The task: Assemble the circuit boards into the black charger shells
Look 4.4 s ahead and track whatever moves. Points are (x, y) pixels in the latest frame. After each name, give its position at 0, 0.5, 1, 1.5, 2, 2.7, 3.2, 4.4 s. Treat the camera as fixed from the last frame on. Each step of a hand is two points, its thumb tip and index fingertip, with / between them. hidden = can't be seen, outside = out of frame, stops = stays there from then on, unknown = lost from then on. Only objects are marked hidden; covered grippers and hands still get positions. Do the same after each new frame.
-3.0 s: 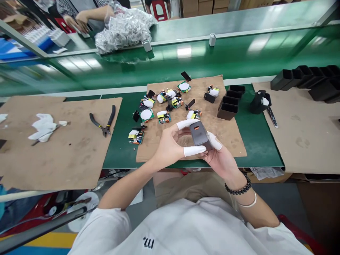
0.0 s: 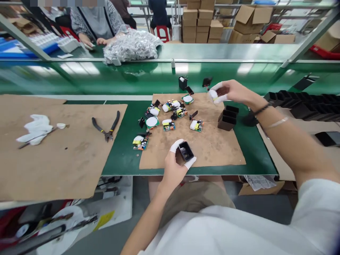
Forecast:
black charger shell: (185, 152) (194, 151) (190, 148) (195, 150) (198, 151) (201, 152) stops
circuit board with black plug cover: (214, 95) (230, 151) (228, 142) (221, 145) (209, 152) (212, 152) (210, 152) (209, 155)
left hand: (193, 157)/(183, 141) (204, 160)/(191, 138) (201, 155)/(187, 133) (201, 165)/(186, 135) (202, 160)/(203, 138) (206, 162)/(207, 139) (207, 163)/(208, 140) (208, 166)/(208, 142)
right hand: (212, 105)/(211, 99) (232, 157)/(224, 142) (229, 149)/(227, 141) (217, 154)/(223, 140) (211, 155)/(209, 146) (213, 164)/(212, 144) (211, 163)/(212, 145) (209, 163)/(209, 150)

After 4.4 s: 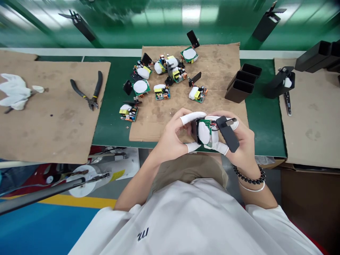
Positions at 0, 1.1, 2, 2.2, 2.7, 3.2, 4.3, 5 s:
black charger shell: (196, 130) (195, 130) (197, 130) (196, 131) (189, 134) stops
circuit board with black plug cover: (205, 132) (200, 131) (199, 130) (199, 130) (205, 130) (201, 136) (197, 136) (195, 135)
left hand: (204, 144)/(208, 116) (201, 143)/(204, 118) (198, 145)/(203, 122) (198, 144)/(204, 121) (192, 148)/(199, 119) (193, 147)/(203, 117) (195, 145)/(201, 119) (197, 147)/(199, 121)
right hand: (204, 142)/(206, 126) (201, 139)/(200, 124) (193, 147)/(201, 113) (195, 146)/(201, 117) (206, 151)/(231, 116) (199, 155)/(220, 121) (197, 156)/(202, 130) (201, 147)/(201, 128)

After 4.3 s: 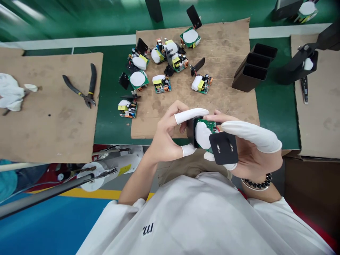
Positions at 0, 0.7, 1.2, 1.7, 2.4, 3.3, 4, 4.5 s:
black charger shell: (193, 132) (193, 131) (198, 126) (201, 124) (199, 119) (226, 115) stops
circuit board with black plug cover: (205, 134) (202, 132) (202, 127) (203, 125) (199, 117) hidden hidden hidden
circuit board with black plug cover: (307, 11) (307, 11) (307, 11) (307, 11) (307, 11) (307, 11) (236, 18) (223, 77)
black charger shell: (287, 8) (287, 8) (287, 8) (287, 8) (287, 8) (287, 8) (287, 8) outside
left hand: (201, 142)/(208, 114) (204, 144)/(205, 115) (208, 140)/(206, 112) (207, 134)/(205, 109) (196, 133)/(201, 114) unknown
right hand: (206, 154)/(213, 128) (209, 144)/(210, 124) (205, 141)/(214, 102) (215, 130)/(208, 124) (202, 131)/(196, 123) (225, 122)/(223, 113) (226, 125)/(226, 112) (227, 125)/(227, 111)

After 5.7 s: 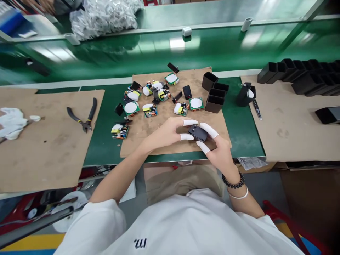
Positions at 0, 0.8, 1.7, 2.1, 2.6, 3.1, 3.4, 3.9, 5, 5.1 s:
black charger shell: (198, 133) (195, 131) (191, 139) (180, 144) (159, 133) (166, 132) (184, 66) (172, 52) stops
circuit board with black plug cover: (196, 104) (196, 104) (196, 104) (196, 104) (196, 104) (196, 104) (196, 104) (196, 104) (195, 94) (195, 93)
black charger shell: (209, 81) (209, 81) (209, 81) (209, 81) (209, 81) (209, 81) (209, 81) (209, 81) (179, 141) (180, 141)
left hand: (194, 138)/(200, 124) (197, 139)/(199, 124) (197, 149)/(191, 126) (190, 153)/(178, 130) (151, 123)/(167, 134) (159, 124)/(177, 136) (176, 146)/(180, 143) (174, 144)/(179, 143) (182, 147)/(175, 129) (182, 147)/(175, 129)
right hand: (199, 141)/(198, 125) (196, 140)/(193, 136) (206, 133)/(196, 130) (193, 138)/(192, 141) (189, 142)/(195, 133) (174, 142)/(172, 130) (190, 75)/(192, 65) (205, 71)/(211, 62) unknown

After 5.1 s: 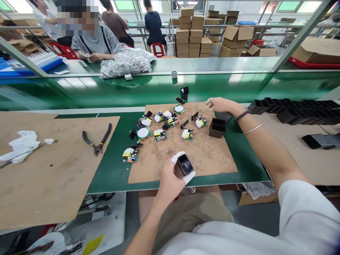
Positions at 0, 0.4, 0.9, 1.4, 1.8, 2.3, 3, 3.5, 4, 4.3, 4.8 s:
circuit board with black plug cover: (201, 122) (200, 122) (195, 119) (187, 173) (185, 182) (188, 181) (189, 179) (191, 175) (190, 170) (188, 164) (180, 175)
black charger shell: (185, 164) (185, 164) (183, 157) (184, 160) (187, 163) (187, 165) (188, 166) (188, 167) (186, 166) (188, 162) (187, 190)
black charger shell: (221, 118) (223, 118) (225, 117) stops
left hand: (191, 171)/(183, 153) (191, 171)/(183, 153) (191, 168)/(178, 146) (194, 172)/(183, 148) (201, 177)/(187, 149) (198, 177)/(189, 151) (198, 178)/(191, 153) (204, 184)/(189, 152) (201, 180)/(185, 151) (200, 181)/(188, 153) (178, 204)/(199, 181)

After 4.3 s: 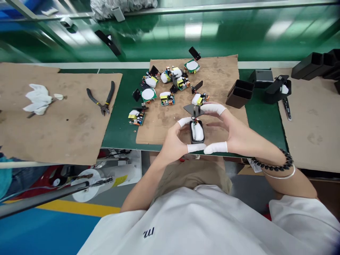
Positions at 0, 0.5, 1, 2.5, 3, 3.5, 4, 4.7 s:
circuit board with black plug cover: (198, 131) (188, 143) hidden hidden hidden hidden hidden hidden
black charger shell: (197, 132) (191, 156) (194, 131) (197, 132) (198, 133) (197, 133) (204, 127) (197, 134)
left hand: (209, 151)/(199, 121) (182, 171)/(208, 152) (201, 136)/(191, 119) (202, 136)/(199, 125) (202, 141)/(202, 131) (199, 136)/(199, 121) (192, 139)/(191, 119) (207, 141)/(196, 118)
right hand: (201, 151)/(198, 111) (207, 141)/(199, 121) (197, 129)/(197, 129) (202, 139)/(204, 113) (202, 139)/(202, 117) (201, 139)/(194, 136) (205, 134)/(201, 130) (202, 129)/(194, 128)

